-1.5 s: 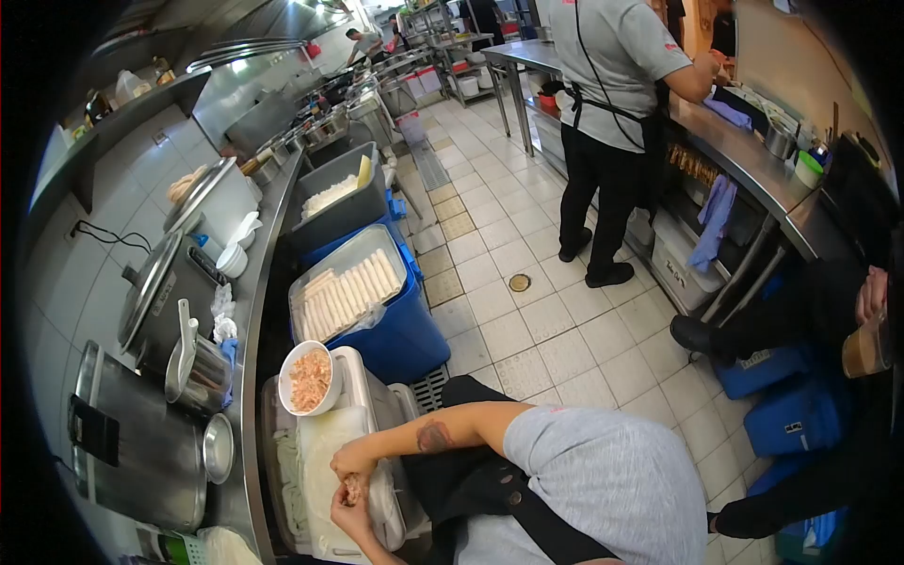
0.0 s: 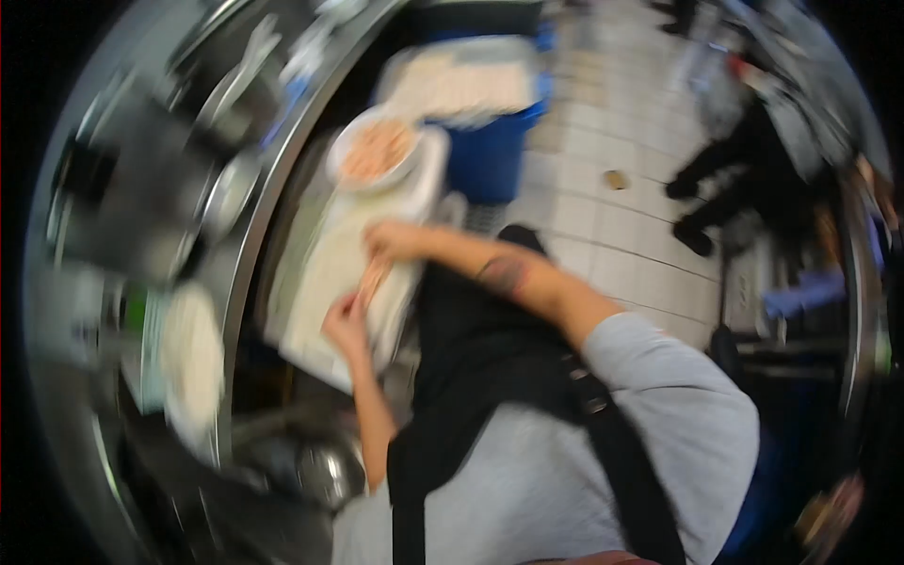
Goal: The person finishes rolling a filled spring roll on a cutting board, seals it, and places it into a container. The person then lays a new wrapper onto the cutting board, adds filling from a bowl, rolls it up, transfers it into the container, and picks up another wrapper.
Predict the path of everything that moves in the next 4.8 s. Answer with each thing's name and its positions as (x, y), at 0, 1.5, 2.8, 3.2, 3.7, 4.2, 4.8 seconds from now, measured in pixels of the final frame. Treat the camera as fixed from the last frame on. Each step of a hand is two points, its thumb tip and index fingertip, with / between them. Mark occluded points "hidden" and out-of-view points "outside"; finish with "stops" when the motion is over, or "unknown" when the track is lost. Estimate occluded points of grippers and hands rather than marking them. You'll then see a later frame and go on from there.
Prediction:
portion of pinkish-orange filling: (371, 280) (360, 296) (366, 283) (371, 271) (367, 282) stops
left hand: (358, 297)/(354, 294) (362, 311)/(351, 296) (366, 305)/(348, 290) (368, 301)/(354, 284) (389, 254)/(379, 245) (365, 305)/(356, 294) (360, 317)/(351, 307)
right hand: (378, 268)/(373, 262) (378, 297)/(357, 282) (380, 281)/(365, 273) (389, 259)/(375, 251) (385, 245)/(386, 241) (391, 264)/(371, 254) (396, 254)/(375, 252)

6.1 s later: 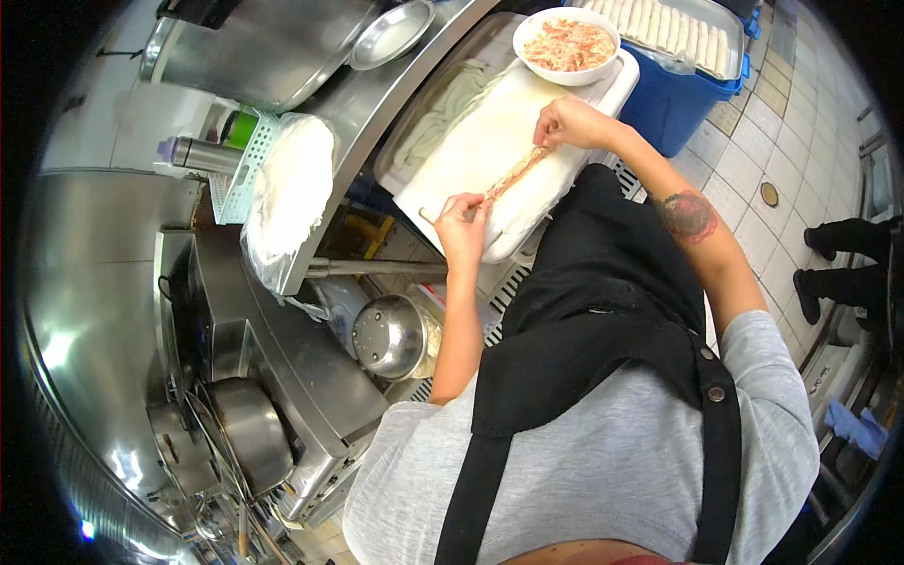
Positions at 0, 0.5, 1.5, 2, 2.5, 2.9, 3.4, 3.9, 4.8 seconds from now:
left hand: (485, 204)/(479, 199) (489, 197)/(472, 194) (478, 197)/(473, 189) (486, 208)/(482, 195) (479, 210)/(475, 204) (500, 246)/(489, 233) (532, 237)/(518, 212) (493, 166)/(492, 150) (483, 133)/(491, 123)
right hand: (547, 148)/(539, 139) (549, 151)/(553, 130) (532, 160)/(524, 142) (534, 168)/(532, 156) (564, 142)/(546, 123) (581, 162)/(563, 140) (573, 171)/(565, 167) (543, 119)/(533, 116) (509, 176)/(495, 165)

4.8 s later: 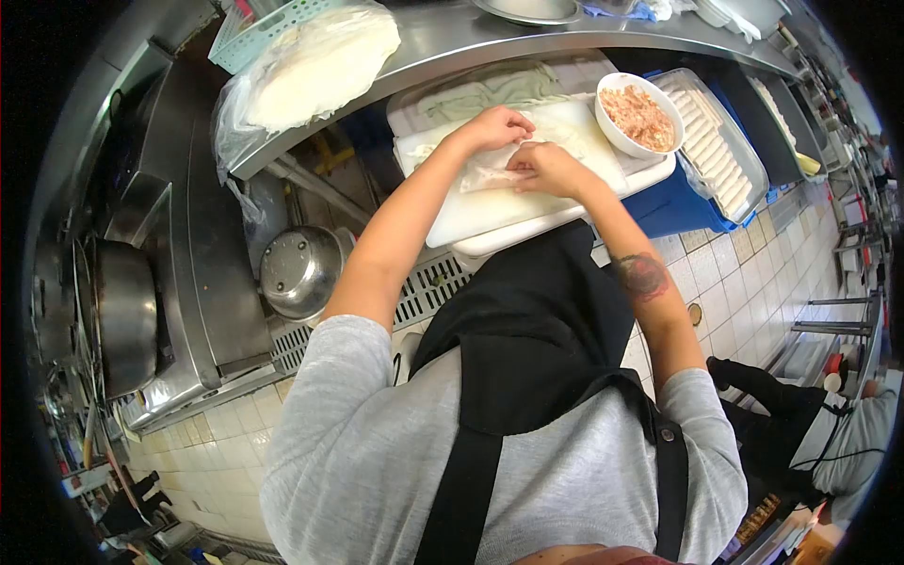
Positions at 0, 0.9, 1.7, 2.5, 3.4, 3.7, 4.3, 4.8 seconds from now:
spring roll wrapper: (517, 158) (524, 162) (526, 168) (542, 173) (543, 173) (537, 170) (518, 168) (513, 170)
left hand: (522, 134)/(531, 130) (523, 138)/(533, 133) (547, 136)/(556, 136) (517, 194)/(515, 182) (507, 195)/(511, 180) (502, 190)/(496, 180) (483, 175)/(486, 170) (467, 197)/(461, 191)
right hand: (525, 187)/(519, 170) (512, 196)/(507, 178) (546, 193)/(545, 177) (568, 190)/(570, 174) (577, 188)/(575, 172) (581, 182)/(583, 170) (566, 173)/(546, 165) (498, 195)/(483, 179)

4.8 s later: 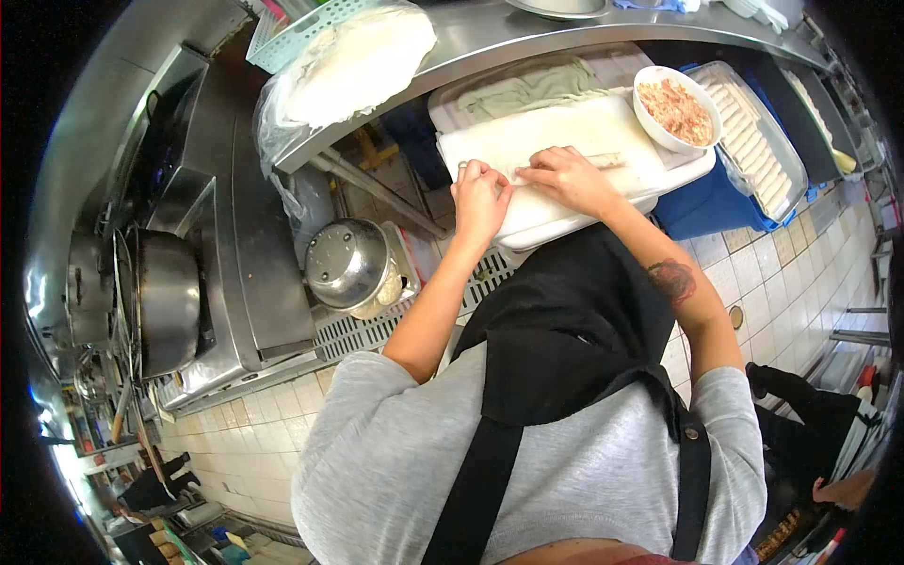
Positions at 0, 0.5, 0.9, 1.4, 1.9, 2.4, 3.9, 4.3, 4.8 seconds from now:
spring roll wrapper: (554, 164) (559, 159) (559, 157) (560, 158) (563, 155) (564, 156) stops
left hand: (509, 191)/(503, 185) (521, 182)/(519, 178) (545, 187)/(546, 180) (513, 186)/(510, 176) (516, 160)/(530, 150) (526, 186)/(527, 175) stops
right hand: (539, 188)/(525, 173) (538, 174)/(524, 167) (547, 170)/(519, 168) (547, 171)/(530, 171) (550, 172)/(531, 171) (551, 171)/(536, 169) (616, 166)/(609, 157) (639, 158)/(638, 146) (604, 163)/(603, 156)

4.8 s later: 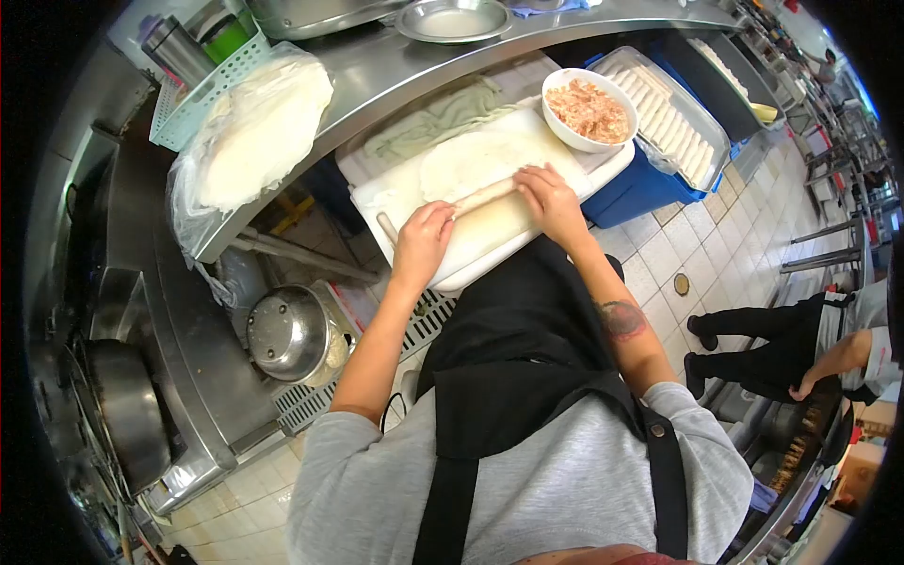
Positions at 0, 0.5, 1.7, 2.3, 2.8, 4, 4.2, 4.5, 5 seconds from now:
spring roll wrapper: (489, 188) (493, 187) (483, 190) (488, 189) (485, 183) (481, 181) (484, 178) (478, 173) (476, 170)
left hand: (451, 222)/(450, 211) (450, 222)/(450, 212) (450, 222)/(450, 215) (448, 222)/(450, 210) (441, 210)/(444, 203) (451, 205)/(457, 189) (449, 204)/(454, 187) (441, 191)/(442, 186) (457, 184)/(463, 175)
right hand: (524, 185)/(522, 178) (541, 155)/(550, 159) (513, 179)/(520, 147) (545, 182)/(534, 171) (536, 169)/(529, 163) (519, 179)/(502, 164) (528, 174)/(515, 159) (521, 158)/(511, 152) (503, 175)/(481, 163)

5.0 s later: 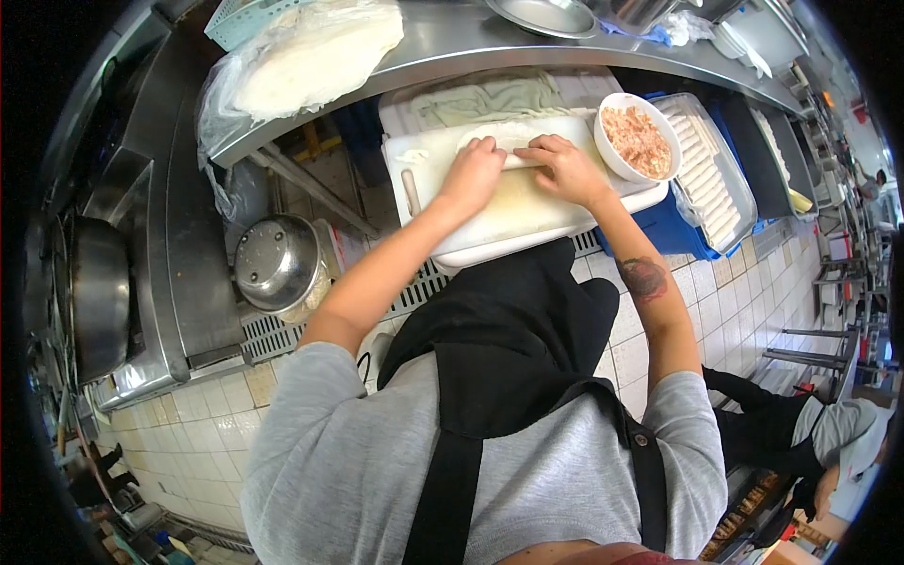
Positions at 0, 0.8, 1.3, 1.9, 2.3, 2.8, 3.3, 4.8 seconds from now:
spring roll wrapper: (514, 158) (513, 152) (514, 144) (509, 174) (513, 158) (511, 157) (512, 147) (720, 125)
left hand: (491, 165)/(500, 159) (476, 153)/(483, 149) (485, 153)/(485, 149) (505, 229)/(508, 182) (519, 197)/(505, 144) (512, 201)/(507, 144) (518, 189)/(503, 127) (530, 202)/(531, 166)
right hand: (539, 172)/(521, 153) (551, 148)/(547, 143) (537, 156)/(527, 137) (535, 207)/(532, 174) (513, 170)/(520, 136) (513, 175)/(513, 139) (503, 158)/(512, 125) (726, 139)/(728, 134)

